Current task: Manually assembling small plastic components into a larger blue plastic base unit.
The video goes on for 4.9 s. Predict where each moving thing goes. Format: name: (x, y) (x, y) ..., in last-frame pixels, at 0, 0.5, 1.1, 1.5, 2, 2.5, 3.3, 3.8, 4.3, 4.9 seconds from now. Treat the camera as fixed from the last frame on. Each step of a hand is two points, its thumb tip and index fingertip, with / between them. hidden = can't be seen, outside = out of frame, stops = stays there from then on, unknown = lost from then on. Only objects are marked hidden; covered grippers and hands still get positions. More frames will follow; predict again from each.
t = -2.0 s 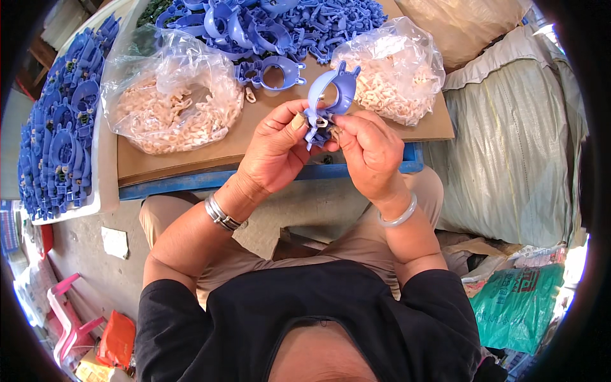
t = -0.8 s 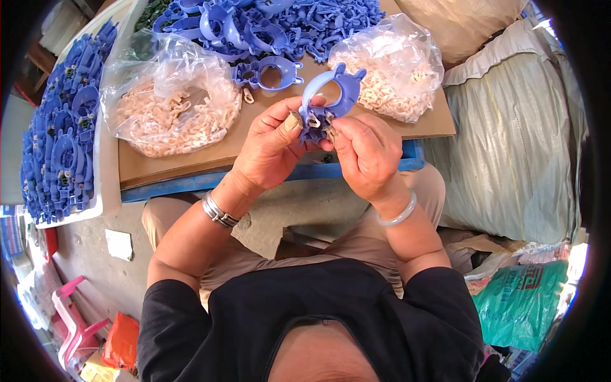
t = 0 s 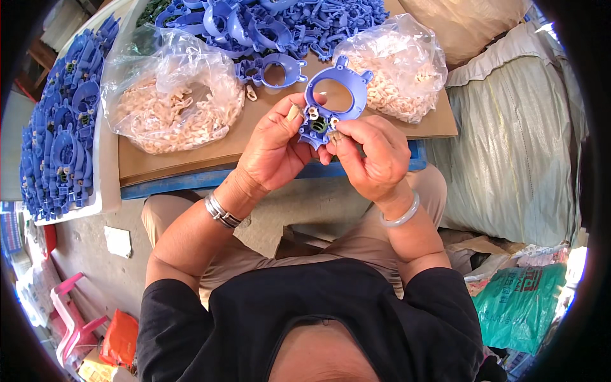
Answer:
blue bear-shaped plastic ring base: (332, 101) (332, 100) (332, 100) (337, 104) (338, 105) (339, 107) (338, 105) (340, 108) (346, 111) (341, 109)
small beige plastic link: (334, 123) (338, 117) (338, 115) (339, 120) (340, 123) (341, 123) (344, 127) (340, 128) (345, 130) (342, 124)
left hand: (295, 107)/(321, 98) (307, 120)/(324, 100) (309, 126)/(321, 98) (313, 134)/(327, 105) (314, 135)/(326, 104) (318, 144)/(326, 111) (307, 130)/(330, 102) (307, 133)/(328, 104) (315, 140)/(332, 110) (313, 133)/(327, 104)
right hand: (343, 132)/(344, 123) (346, 128)/(347, 123) (344, 128)/(346, 122) (345, 136)/(349, 128) (344, 139)/(350, 130) (347, 133)/(349, 130) (353, 147)/(356, 135) (348, 148)/(349, 135) (358, 139)/(361, 125) (348, 139)/(352, 127)

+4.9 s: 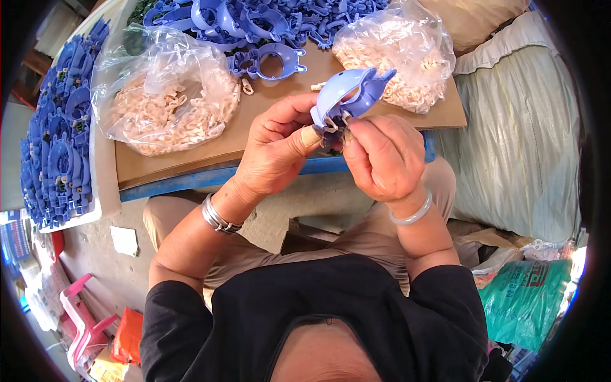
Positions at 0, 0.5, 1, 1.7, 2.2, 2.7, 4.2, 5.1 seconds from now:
blue bear-shaped plastic ring base: (344, 101) (340, 93) (328, 90) (325, 89) (331, 97) (322, 96) (323, 106) (325, 107)
small beige plastic link: (346, 117) (342, 112) (339, 108) (339, 105) (342, 112) (340, 113) stops
left hand: (313, 128)/(328, 95) (316, 129)/(326, 92) (302, 111)/(328, 88) (307, 117)/(318, 87) (324, 137)/(335, 87) (304, 123)/(325, 87) (307, 136)/(330, 87) (308, 143)/(328, 87)
right hand: (353, 133)/(356, 120) (354, 120)/(358, 110) (365, 106)/(362, 97) (351, 119)/(352, 108) (353, 124)/(358, 117) (357, 124)/(362, 119) (348, 130)/(351, 118) (349, 133)/(352, 124)

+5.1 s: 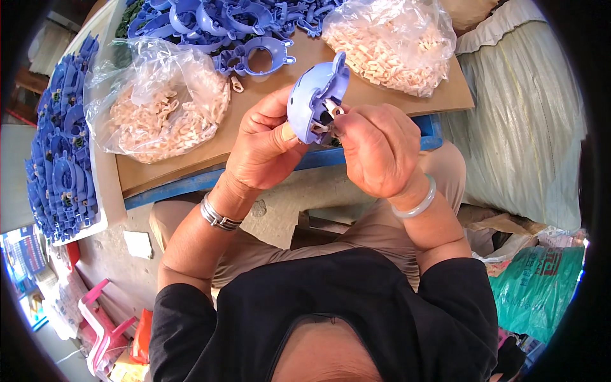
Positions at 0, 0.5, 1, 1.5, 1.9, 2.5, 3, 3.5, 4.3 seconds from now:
blue bear-shaped plastic ring base: (315, 99) (314, 98) (320, 95) (322, 98) (311, 91) (325, 98) (307, 92) (316, 102) (299, 80)
small beige plastic link: (333, 109) (333, 107) (332, 107) (336, 111) (327, 102) (327, 103) (327, 103) (328, 109) (316, 100)
left hand: (297, 140)/(318, 77) (301, 135)/(318, 73) (303, 122)/(316, 83) (309, 130)/(324, 93) (296, 123)/(312, 79) (303, 129)/(311, 84) (289, 128)/(311, 80) (297, 137)/(313, 93) (272, 99)/(304, 68)
right hand: (345, 124)/(345, 114) (347, 123)/(348, 114) (344, 118)/(342, 113) (346, 116)/(347, 108) (342, 117)/(341, 110) (343, 118)/(338, 108) (343, 118)/(340, 111) (341, 122)/(335, 112) (338, 111)/(339, 97)

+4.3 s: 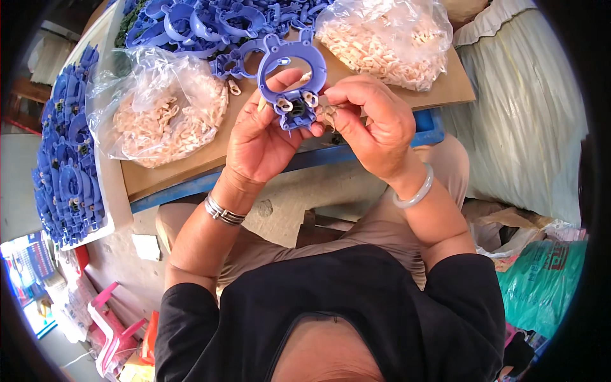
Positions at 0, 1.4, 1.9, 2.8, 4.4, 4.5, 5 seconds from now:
blue bear-shaped plastic ring base: (292, 80) (304, 85) (305, 85) (306, 84) (313, 84) (312, 83) (324, 71)
small beige plastic link: (310, 98) (318, 96) (316, 110) (311, 107) (312, 105) (312, 105) hidden
left hand: (265, 100)/(298, 68) (285, 111)/(307, 78) (270, 89)/(306, 76) (299, 100)/(302, 74) (299, 109)/(290, 68) (299, 108)/(290, 68) (317, 128)/(318, 93)
right hand: (332, 108)/(331, 94) (332, 103)/(331, 97) (343, 83)/(326, 56) (331, 94)/(327, 65) (357, 84)/(340, 63) (353, 87)/(338, 66) (360, 66)/(350, 55)

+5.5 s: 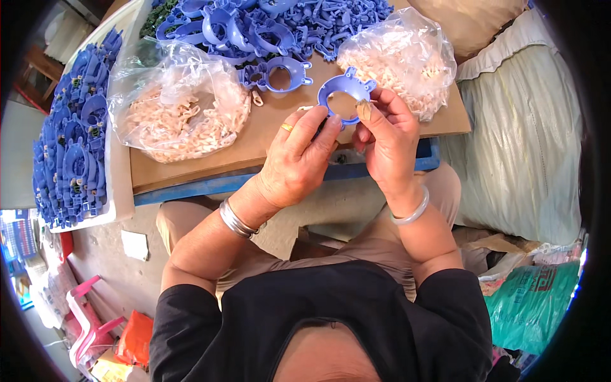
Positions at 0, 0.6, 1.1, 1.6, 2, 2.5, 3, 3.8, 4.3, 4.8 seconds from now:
blue bear-shaped plastic ring base: (343, 99) (297, 78) (285, 71) (288, 72) (315, 85) (317, 87) (316, 86) stops
small blue plastic arm piece: hidden hidden hidden (337, 34) (347, 87) (339, 101) (333, 110) (341, 102) (337, 107) (337, 99)
small beige plastic link: hidden (306, 95) (295, 85) (296, 87) (323, 104) hidden hidden hidden hidden hidden
left hand: (328, 145)/(338, 119) (277, 95)/(288, 81) (266, 84)/(274, 78) (266, 86)/(274, 83) (290, 103)/(301, 93) (296, 107)/(306, 93) (297, 111)/(304, 93) (295, 107)/(305, 93) (293, 106)/(300, 88) (288, 103)/(300, 88)
right hand: (367, 104)/(365, 91) (345, 43)/(333, 28) (327, 26)/(317, 19) (338, 43)/(336, 39) (349, 100)/(345, 78) (346, 108)/(343, 76) (346, 109)/(343, 89) (358, 100)/(355, 85) (344, 111)/(349, 91) (333, 113)/(349, 72)

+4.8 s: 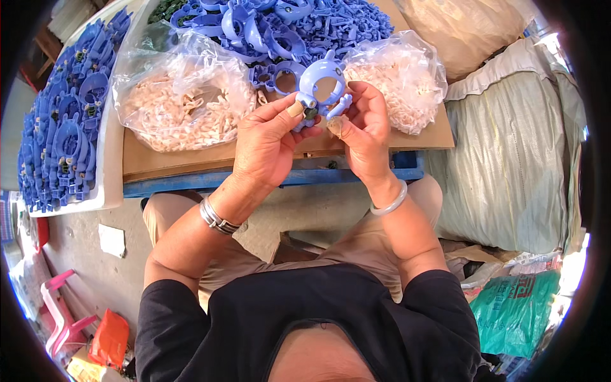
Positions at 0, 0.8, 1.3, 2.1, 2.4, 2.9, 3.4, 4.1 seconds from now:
blue bear-shaped plastic ring base: (320, 90) (282, 56) (295, 71) (323, 116) (325, 121) (324, 114) (332, 116) (314, 99)
small blue plastic arm piece: (339, 107) (304, 74) (316, 82) (332, 137) (331, 143) (326, 128) (339, 123) (332, 112)
left hand: (294, 106)/(304, 93) (258, 79)/(270, 65) (272, 88)/(284, 76) (295, 108)/(307, 110) (303, 109)/(312, 114) (300, 110)/(310, 109) (307, 114)/(316, 110) (290, 106)/(304, 101)
right hand: (335, 119)/(352, 83) (349, 92)/(348, 64) (340, 73)/(328, 59) (357, 120)/(352, 111) (347, 133)/(336, 128) (347, 127)/(336, 121) (342, 124)/(342, 90) (382, 109)/(396, 51)

